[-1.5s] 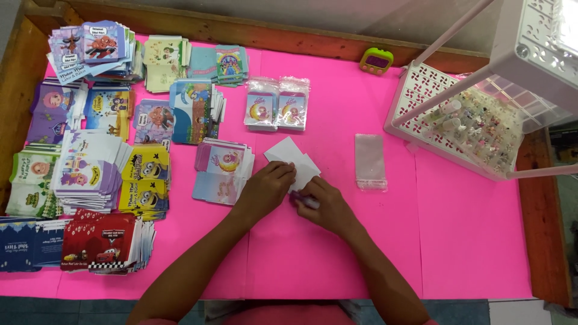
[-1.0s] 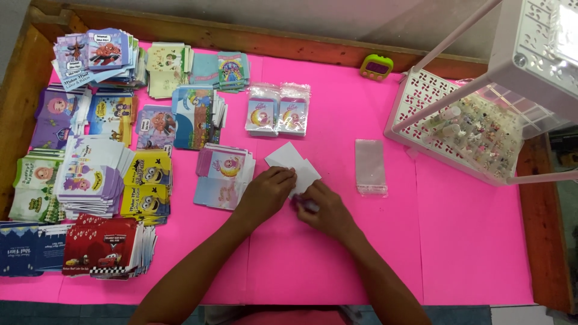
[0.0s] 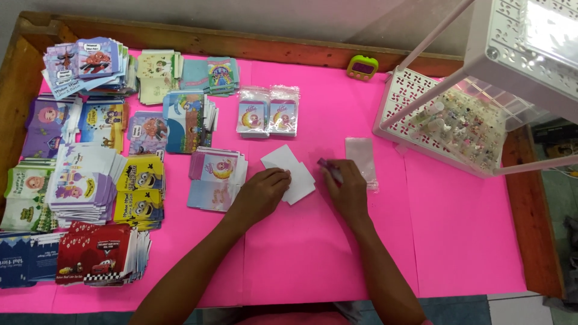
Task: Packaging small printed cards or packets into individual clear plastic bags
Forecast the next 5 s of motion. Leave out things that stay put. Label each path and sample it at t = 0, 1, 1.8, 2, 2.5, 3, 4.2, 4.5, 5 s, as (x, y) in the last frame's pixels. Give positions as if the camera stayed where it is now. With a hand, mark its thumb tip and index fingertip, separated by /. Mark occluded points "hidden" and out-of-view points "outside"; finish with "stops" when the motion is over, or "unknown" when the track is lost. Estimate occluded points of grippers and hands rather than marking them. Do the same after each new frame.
small paper envelope with pink moon print: (289, 173) (294, 178) (294, 176) (293, 175) (294, 175) (295, 176) (295, 175) (294, 181) (292, 191)
purple glue stick: (330, 169) (322, 151) stops
left hand: (285, 187)/(291, 182) (290, 202)/(294, 187) (285, 201)/(295, 188) (283, 202)/(295, 188) (281, 202)/(296, 188) (281, 202)/(297, 188) (282, 203)/(302, 187) (292, 196)/(299, 185) (293, 187)/(296, 175)
right hand: (321, 169)/(328, 161) (318, 161)/(335, 139) (296, 198)/(298, 207) (291, 203)/(298, 211) (298, 205)/(304, 211) (318, 198)/(322, 205) (313, 199)/(319, 205) (318, 176)/(320, 182) (308, 186)/(309, 171)

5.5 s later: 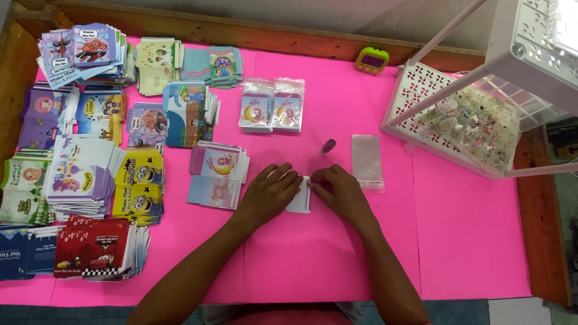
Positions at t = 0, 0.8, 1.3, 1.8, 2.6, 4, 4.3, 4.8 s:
small paper envelope with pink moon print: (297, 193) (295, 202) (293, 204) (293, 205) (294, 205) (288, 205) (287, 207) (286, 210)
left hand: (298, 186)/(300, 180) (301, 196)/(298, 193) (302, 200)/(298, 196) (303, 203)/(299, 194) (303, 198)/(300, 195) (300, 192)/(303, 191) (294, 187)/(297, 183) (294, 191)/(294, 185)
right hand: (314, 185)/(312, 177) (318, 179)/(320, 186) (299, 186)/(306, 200) (310, 198)/(318, 211) (314, 201)/(315, 195) (303, 207)/(307, 199) (304, 207)/(306, 201) (302, 207)/(301, 190)

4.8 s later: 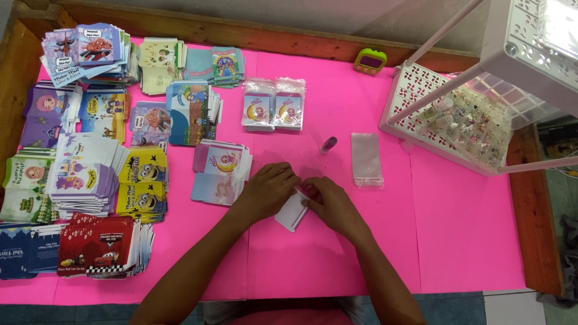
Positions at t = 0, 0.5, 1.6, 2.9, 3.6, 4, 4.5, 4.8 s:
small paper envelope with pink moon print: (288, 207) (285, 208) (285, 209) (288, 195) (290, 173) (324, 164) stops
left hand: (296, 188)/(295, 181) (291, 193)/(283, 183) (291, 205)/(286, 188) (289, 181)/(291, 179) (299, 180)/(299, 162) (308, 189)/(299, 171) (301, 183)/(297, 171) (301, 184)/(298, 171)
right hand: (304, 203)/(303, 186) (306, 204)/(305, 188) (303, 205)/(304, 195) (312, 190)/(311, 191) (316, 180)/(315, 176) (310, 179)/(309, 181) (301, 181)/(306, 188) (312, 182)/(316, 177)

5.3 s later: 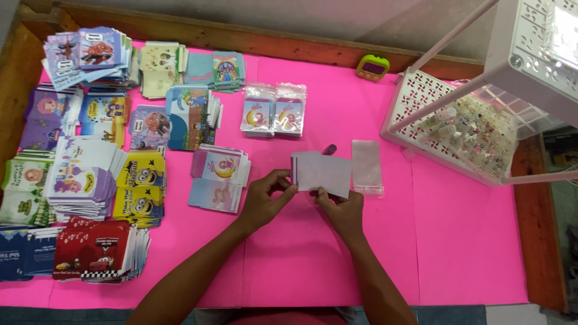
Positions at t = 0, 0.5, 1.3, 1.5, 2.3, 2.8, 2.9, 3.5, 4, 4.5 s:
small paper envelope with pink moon print: (321, 174) (315, 173) (306, 182) (312, 190) (297, 204) (302, 183) (301, 180) (294, 213) (287, 199) (292, 184)
left hand: (297, 188)/(296, 177) (293, 186)/(293, 176) (297, 187)/(296, 185) (303, 196)/(299, 194) (294, 186)/(295, 187) (295, 190)/(295, 191) (308, 202)/(308, 203) (298, 190)/(296, 192) (281, 175)/(281, 180) (278, 167)/(280, 165)
right hand: (315, 189)/(317, 193) (337, 184)/(329, 173) (312, 184)/(312, 179) (324, 179)/(321, 178) (302, 196)/(301, 197) (318, 182)/(307, 188) (313, 182)/(306, 186) (300, 194)/(297, 199) (304, 199)/(303, 205) (299, 193)/(305, 195)

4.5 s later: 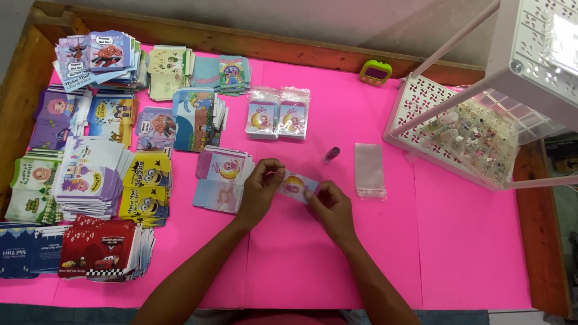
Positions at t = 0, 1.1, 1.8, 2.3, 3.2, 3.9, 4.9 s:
small paper envelope with pink moon print: (296, 186) (311, 177) (312, 182) (309, 201) (297, 205) (305, 208) (309, 194)
left hand: (283, 169)/(285, 167) (302, 191)/(300, 187) (312, 203)/(307, 185) (305, 194)/(303, 190) (300, 191)/(300, 188) (296, 188)/(295, 183) (294, 184)/(295, 179)
right hand: (304, 196)/(310, 197) (325, 189)/(345, 171) (323, 185)/(328, 180) (310, 195)/(311, 187) (305, 196)/(303, 195) (307, 197)/(307, 194) (352, 176)/(351, 173)

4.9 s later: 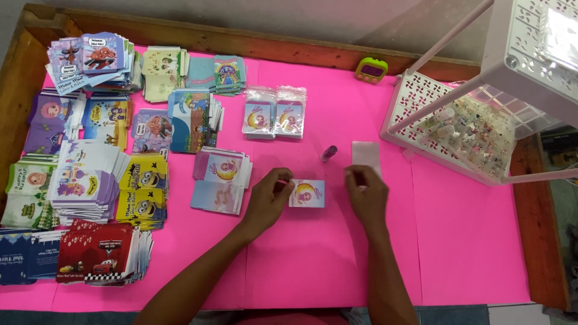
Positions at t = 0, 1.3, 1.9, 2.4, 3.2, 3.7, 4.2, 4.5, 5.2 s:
small paper envelope with pink moon print: (307, 193) (308, 197) (308, 194) (309, 191) (317, 185) (308, 190) (300, 178) (297, 180) (305, 177)
clear plastic bag: (366, 164) (289, 178) (278, 167) (277, 168) (280, 169) (286, 172) (293, 174) (296, 179) (305, 178)
left hand: (292, 184)/(293, 178) (294, 183)/(299, 174) (275, 169)/(282, 161) (274, 168)/(282, 163) (277, 169)/(286, 163) (293, 182)/(294, 164) (288, 177)/(283, 156) (297, 188)/(292, 165) (291, 180)/(293, 175)
right hand: (350, 174)/(349, 171) (309, 191)/(312, 182) (303, 201)/(315, 182) (305, 195)/(317, 174) (318, 188)/(329, 174) (311, 191)/(316, 176) (312, 192)/(323, 172) (310, 193)/(323, 173) (319, 190)/(334, 171)

